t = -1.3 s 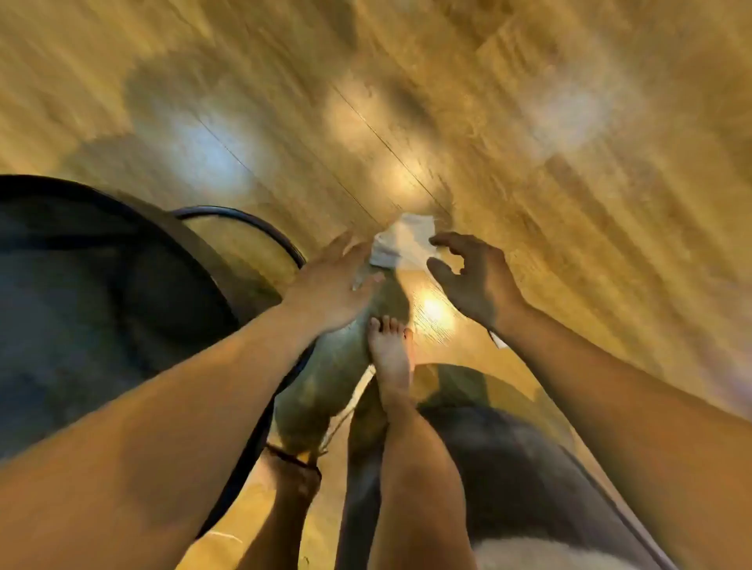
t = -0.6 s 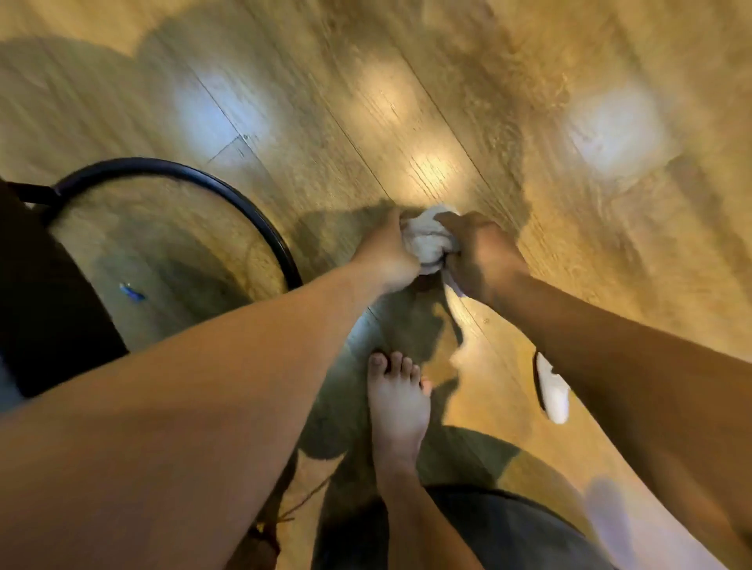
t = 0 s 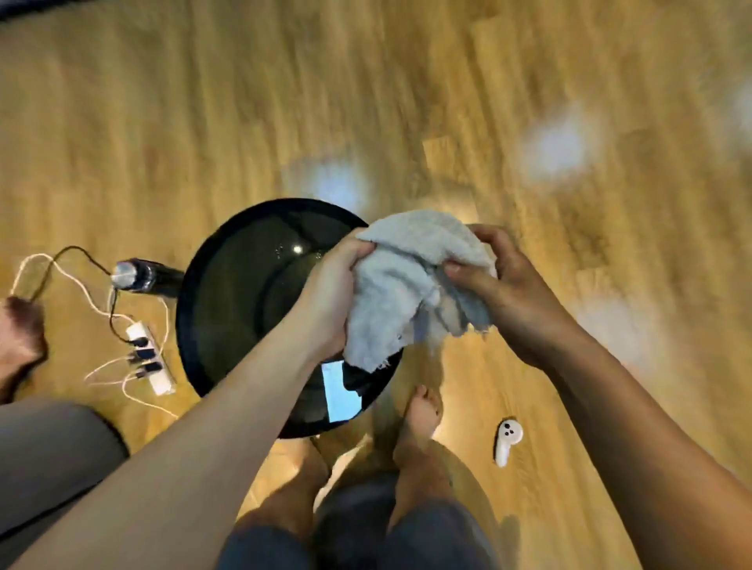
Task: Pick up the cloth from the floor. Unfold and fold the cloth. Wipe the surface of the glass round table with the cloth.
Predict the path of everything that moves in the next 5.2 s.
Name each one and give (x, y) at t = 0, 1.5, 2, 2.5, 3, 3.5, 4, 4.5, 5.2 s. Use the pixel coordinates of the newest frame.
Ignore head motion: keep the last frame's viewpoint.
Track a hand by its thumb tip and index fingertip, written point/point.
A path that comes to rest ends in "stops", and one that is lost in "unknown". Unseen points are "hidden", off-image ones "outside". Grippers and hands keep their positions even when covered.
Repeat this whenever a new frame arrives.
light grey cloth: (411, 280) (180, 477) (294, 416) (334, 482) (348, 385) (371, 243) (314, 393) (371, 263) (328, 385)
left hand: (363, 245)/(384, 248) (159, 461)/(165, 434) (283, 418)/(285, 417) (284, 457)/(276, 437) (292, 404)/(273, 373) (292, 401)/(272, 371) (284, 404)/(268, 373) stops
right hand: (434, 249)/(444, 226) (184, 461)/(187, 411) (295, 440)/(296, 396) (323, 482)/(321, 469) (333, 402)/(342, 371) (373, 261)/(379, 240) (313, 414)/(309, 391) (380, 286)/(373, 260) (334, 385)/(325, 363)

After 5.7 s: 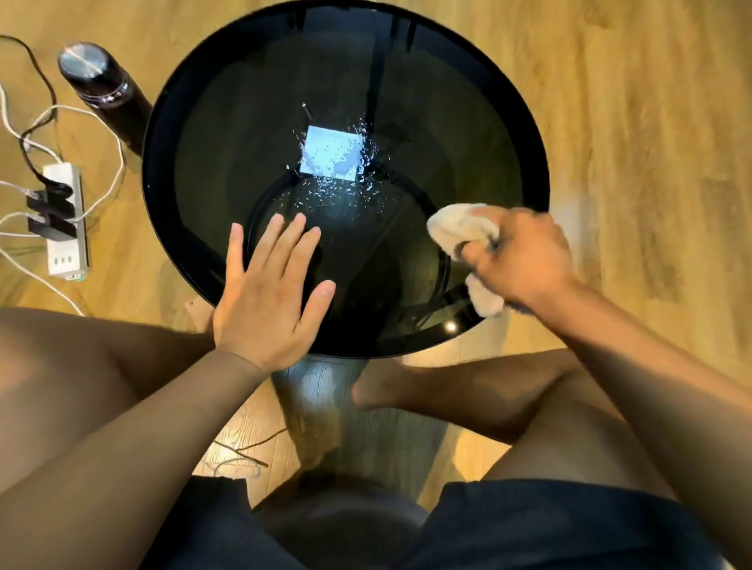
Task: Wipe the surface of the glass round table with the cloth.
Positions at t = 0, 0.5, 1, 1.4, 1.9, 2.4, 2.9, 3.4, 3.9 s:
light grey cloth: (468, 241) (514, 207) (361, 349) (520, 227) (365, 272) (324, 280) (491, 102) (370, 202) (275, 256)
left hand: (328, 274)/(309, 229) (278, 252)/(255, 204) (277, 252)/(254, 200) (260, 233)/(234, 186) (251, 227)/(231, 183) (249, 226)/(232, 181) (246, 224)/(234, 183) (229, 214)/(212, 168) (212, 206)/(198, 165)
right hand: (469, 246)/(475, 220) (520, 209)/(517, 192) (355, 362)/(352, 332) (526, 222)/(532, 214) (370, 250)/(371, 218) (312, 295)/(324, 264) (469, 88)/(492, 99) (350, 198)/(368, 178) (270, 278)/(285, 248)

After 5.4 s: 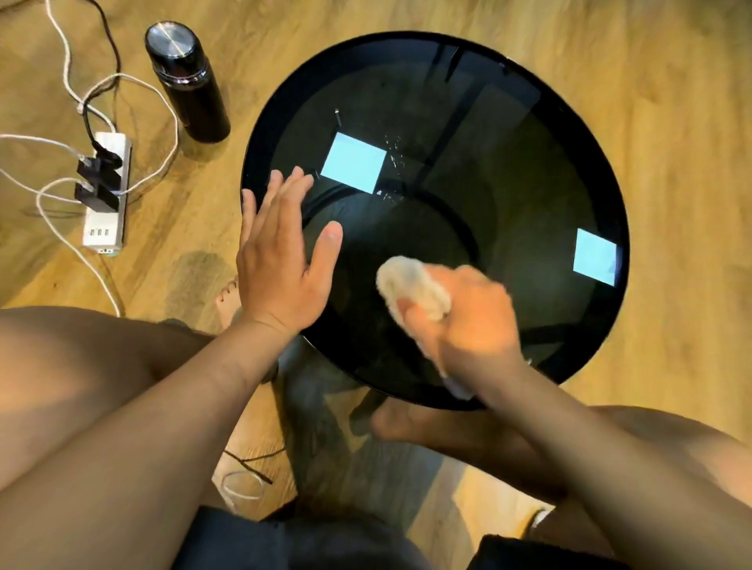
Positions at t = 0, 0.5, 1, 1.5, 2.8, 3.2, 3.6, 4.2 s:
light grey cloth: (415, 296) (615, 207) (495, 307) (415, 405) (496, 373) (509, 302) (347, 322) (368, 230)
right hand: (406, 300)/(418, 278) (592, 206)/(607, 207) (494, 305)/(499, 284) (432, 388)/(437, 371) (489, 348)/(492, 356) (523, 243)/(551, 223) (342, 350)/(341, 291) (363, 255)/(362, 234)

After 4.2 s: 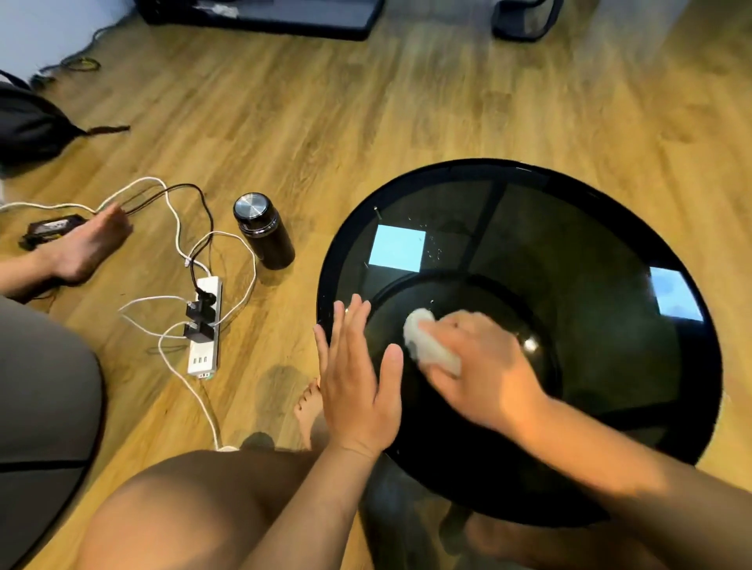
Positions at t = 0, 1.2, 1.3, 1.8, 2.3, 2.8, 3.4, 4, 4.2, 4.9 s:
light grey cloth: (430, 343) (557, 216) (482, 249) (582, 228) (447, 263) (360, 311) (369, 295) (414, 223) (357, 321) (351, 318)
left hand: (386, 342)/(369, 301) (396, 339)/(371, 295) (391, 339)/(365, 294) (378, 326)/(353, 288) (376, 328)/(351, 287) (375, 325)/(343, 287) (372, 326)/(340, 286) (369, 323)/(334, 287) (368, 327)/(331, 289) (369, 326)/(327, 292)
right hand: (429, 368)/(425, 346) (551, 215)/(567, 219) (459, 275)/(470, 267) (572, 222)/(583, 214) (464, 252)/(469, 240) (353, 320)/(353, 309) (375, 307)/(380, 296) (404, 224)/(419, 220) (345, 340)/(347, 332) (334, 323)/(341, 313)

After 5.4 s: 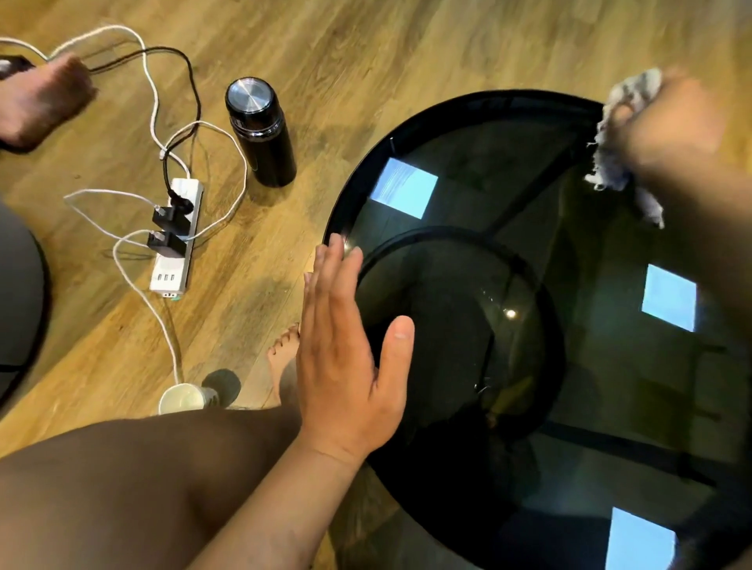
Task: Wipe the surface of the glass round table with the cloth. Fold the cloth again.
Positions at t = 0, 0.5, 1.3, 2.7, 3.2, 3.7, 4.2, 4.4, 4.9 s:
light grey cloth: (623, 135) (399, 287) (524, 323) (574, 458) (525, 520) outside outside outside outside
left hand: (395, 313)/(356, 251) (390, 316)/(356, 253) (387, 315)/(357, 248) (400, 309)/(373, 262) (404, 309)/(372, 262) outside outside outside outside
right hand: (611, 118)/(626, 123) (424, 282)/(418, 257) (551, 316)/(554, 280) (611, 464)/(609, 409) (522, 548)/(531, 494) outside/(667, 499) outside outside unknown

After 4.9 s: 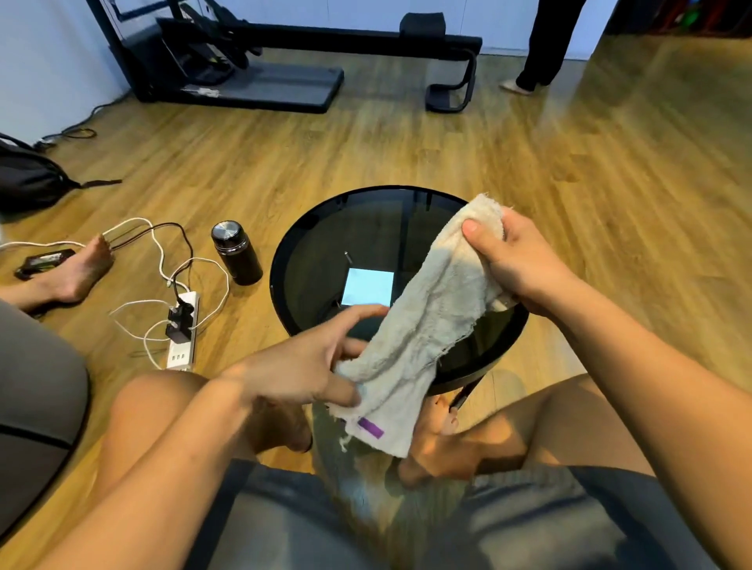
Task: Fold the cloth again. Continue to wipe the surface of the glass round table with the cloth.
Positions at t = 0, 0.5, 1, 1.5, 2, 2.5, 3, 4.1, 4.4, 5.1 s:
light grey cloth: (421, 323) (419, 329) (401, 300) (412, 266) (400, 233) (395, 237) (406, 329) (343, 322) (343, 323) (371, 326)
left hand: (359, 402)/(394, 331) (397, 356)/(402, 334) (380, 326)/(371, 295) (372, 303)/(376, 295) (307, 225)/(331, 231) (310, 213)/(328, 209) (332, 315)/(339, 315) (285, 289)/(285, 278) (302, 283)/(298, 270) (311, 284)/(308, 265)
right hand: (460, 218)/(459, 222) (463, 236)/(452, 239) (456, 270)/(439, 240) (430, 225)/(426, 193) (495, 221)/(479, 202) (494, 226)/(482, 214) (500, 345)/(481, 331) (346, 315)/(348, 303) (359, 322)/(349, 312) (376, 351)/(366, 335)

